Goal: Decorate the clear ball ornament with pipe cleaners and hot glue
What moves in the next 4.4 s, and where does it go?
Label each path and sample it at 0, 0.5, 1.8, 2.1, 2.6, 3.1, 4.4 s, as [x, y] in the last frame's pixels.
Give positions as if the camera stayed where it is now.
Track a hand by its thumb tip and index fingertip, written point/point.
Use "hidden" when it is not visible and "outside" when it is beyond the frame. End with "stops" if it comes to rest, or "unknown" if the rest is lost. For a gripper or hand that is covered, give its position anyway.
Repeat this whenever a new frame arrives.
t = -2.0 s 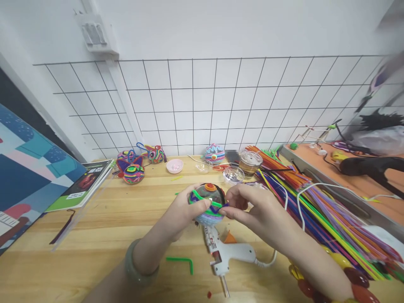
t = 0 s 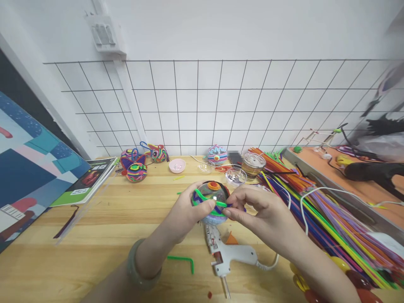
clear ball ornament with pipe cleaners: [211, 202] [212, 202] [209, 198] [209, 197] [210, 200] [186, 178] [188, 178]
red-handled scissors: [231, 215] [231, 215] [231, 215] [231, 215] [231, 215] [231, 215] [225, 208]
left hand: [218, 201]/[218, 188] [219, 202]/[217, 186] [226, 210]/[193, 168] [219, 201]/[195, 169] [220, 204]/[200, 171] [192, 177]/[180, 160] [191, 176]/[180, 159]
right hand: [225, 208]/[228, 208] [226, 208]/[229, 210] [226, 205]/[227, 208] [229, 201]/[223, 197] [228, 201]/[225, 207] [233, 193]/[235, 205] [217, 221]/[217, 204]

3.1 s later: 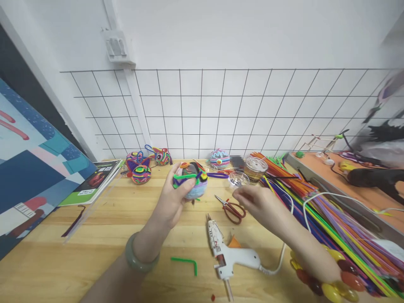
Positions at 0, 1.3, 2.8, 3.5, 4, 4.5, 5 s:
clear ball ornament with pipe cleaners: [191, 180] [193, 180] [203, 189] [198, 186] [200, 183] [209, 190] [210, 192]
red-handled scissors: [230, 209] [229, 209] [228, 212] [239, 199] [236, 220] stops
left hand: [197, 178]/[185, 162] [196, 177]/[185, 162] [213, 190]/[196, 171] [203, 184]/[191, 168] [205, 186]/[195, 166] [219, 198]/[202, 168] [221, 201]/[206, 170]
right hand: [236, 196]/[238, 207] [221, 221]/[221, 205] [225, 204]/[222, 195] [231, 196]/[232, 196] [241, 213]/[240, 220] [229, 204]/[225, 207] [229, 203]/[227, 210]

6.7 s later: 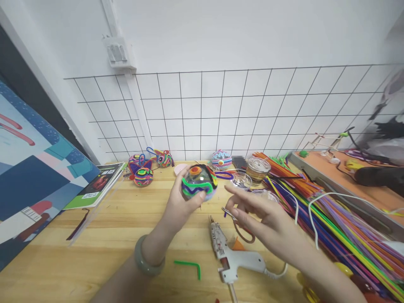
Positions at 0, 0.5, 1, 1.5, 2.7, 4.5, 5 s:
clear ball ornament with pipe cleaners: [199, 183] [186, 175] [196, 182] [209, 191] stops
white hot glue gun: [231, 259] [224, 256] [271, 226] [266, 233] stops
left hand: [206, 190]/[193, 166] [190, 182]/[179, 159] [201, 186]/[193, 168] [212, 194]/[207, 178] [214, 198]/[203, 174] stops
right hand: [234, 208]/[222, 189] [238, 258]/[227, 249] [253, 239]/[251, 245] [252, 245]/[251, 246] [254, 238]/[243, 240] [254, 240]/[242, 238] [255, 241]/[244, 239]

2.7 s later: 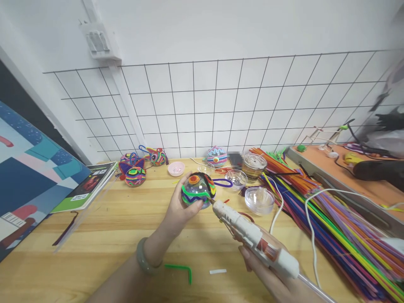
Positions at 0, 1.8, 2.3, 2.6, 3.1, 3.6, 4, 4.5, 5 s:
clear ball ornament with pipe cleaners: [198, 191] [198, 191] [198, 191] [194, 188] [170, 175] [189, 189] [189, 191] [189, 192] [192, 193]
white hot glue gun: [258, 242] [259, 243] [258, 244] [260, 243] [218, 261] [214, 273] stops
left hand: [203, 200]/[193, 174] [203, 201]/[192, 174] [202, 201]/[191, 174] [197, 196]/[188, 172] [175, 178]/[162, 162] [197, 200]/[178, 169] [201, 203]/[175, 171] [201, 205]/[176, 173] [202, 205]/[180, 173]
right hand: [243, 246]/[233, 247] [244, 248]/[231, 245] [245, 250]/[233, 246] [243, 254]/[233, 246] [235, 268]/[219, 254] [220, 225]/[229, 225] [201, 206]/[214, 205] [202, 203]/[213, 203] [204, 206]/[211, 199]

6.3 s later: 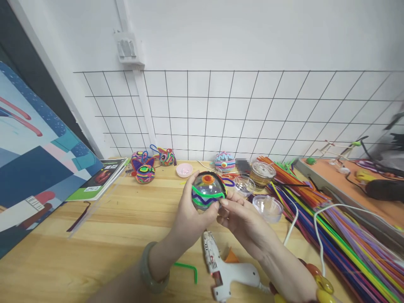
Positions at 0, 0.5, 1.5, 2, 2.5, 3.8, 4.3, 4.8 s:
left hand: [217, 201]/[200, 173] [217, 201]/[200, 172] [189, 183]/[201, 171] [185, 181]/[200, 170] [184, 180]/[200, 170] [218, 199]/[201, 169] stops

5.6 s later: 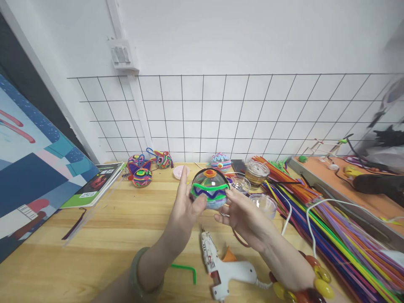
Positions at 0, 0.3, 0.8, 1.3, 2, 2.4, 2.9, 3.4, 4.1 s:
clear ball ornament with pipe cleaners: [210, 189] [214, 187] [219, 185] [217, 191] [214, 199] [212, 201] [207, 202] [211, 197] [206, 205]
left hand: [203, 192]/[184, 168] [186, 180]/[186, 167] [182, 177]/[190, 168] [178, 175]/[189, 168] [176, 174]/[198, 173] [208, 195]/[202, 177] [215, 204]/[200, 184] [204, 200]/[208, 201] [203, 198]/[206, 190]
right hand: [225, 190]/[222, 190] [229, 184]/[213, 188] [232, 181]/[217, 187] [234, 193]/[220, 186] [231, 213]/[221, 182] [225, 216]/[219, 183] [215, 220]/[214, 186] [212, 215]/[218, 186] [209, 222]/[209, 190]

